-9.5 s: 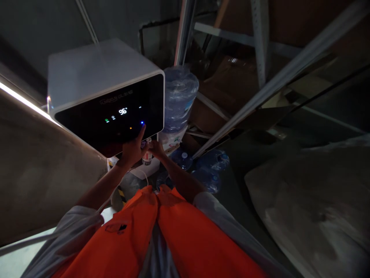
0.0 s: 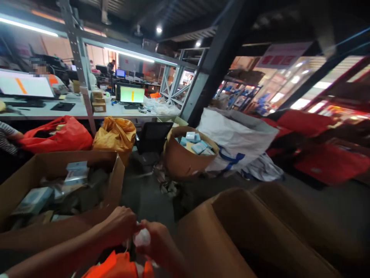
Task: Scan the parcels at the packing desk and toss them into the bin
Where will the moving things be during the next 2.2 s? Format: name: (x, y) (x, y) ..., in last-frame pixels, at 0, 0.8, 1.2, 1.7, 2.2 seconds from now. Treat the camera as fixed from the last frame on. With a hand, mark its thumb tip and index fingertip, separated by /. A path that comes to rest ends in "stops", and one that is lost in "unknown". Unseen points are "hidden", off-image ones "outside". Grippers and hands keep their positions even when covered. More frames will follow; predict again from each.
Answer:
small clear water bottle with red label: (142, 237) (152, 140) (149, 123) (144, 111) (145, 119)
left hand: (142, 222)/(128, 233) (151, 134)/(145, 139) (145, 121)/(146, 122) (141, 106)/(142, 106) (123, 123)/(123, 124)
right hand: (136, 249)/(141, 232) (149, 145)/(149, 141) (148, 125)/(145, 125) (145, 110)/(142, 112) (145, 117)/(146, 119)

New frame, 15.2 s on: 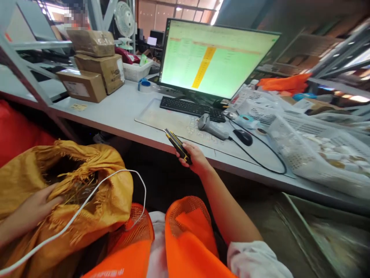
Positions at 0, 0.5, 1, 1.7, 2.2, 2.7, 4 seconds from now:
yellow woven sack: (64, 197) (31, 226) (26, 231) (15, 233) (17, 236) (19, 239) (22, 238)
black and yellow utility knife: (178, 147) (128, 145) (95, 180) (58, 188) (45, 192) (63, 190) (64, 195)
left hand: (65, 193)/(68, 189) (66, 192)/(71, 188) (55, 185)/(59, 183) (72, 182)/(67, 174) unknown
right hand: (181, 144)/(178, 146) (130, 148)/(139, 155) (103, 187)/(114, 178) (63, 193)/(84, 193) (56, 194)/(79, 194) (73, 193)/(89, 196) (75, 196)/(92, 201)

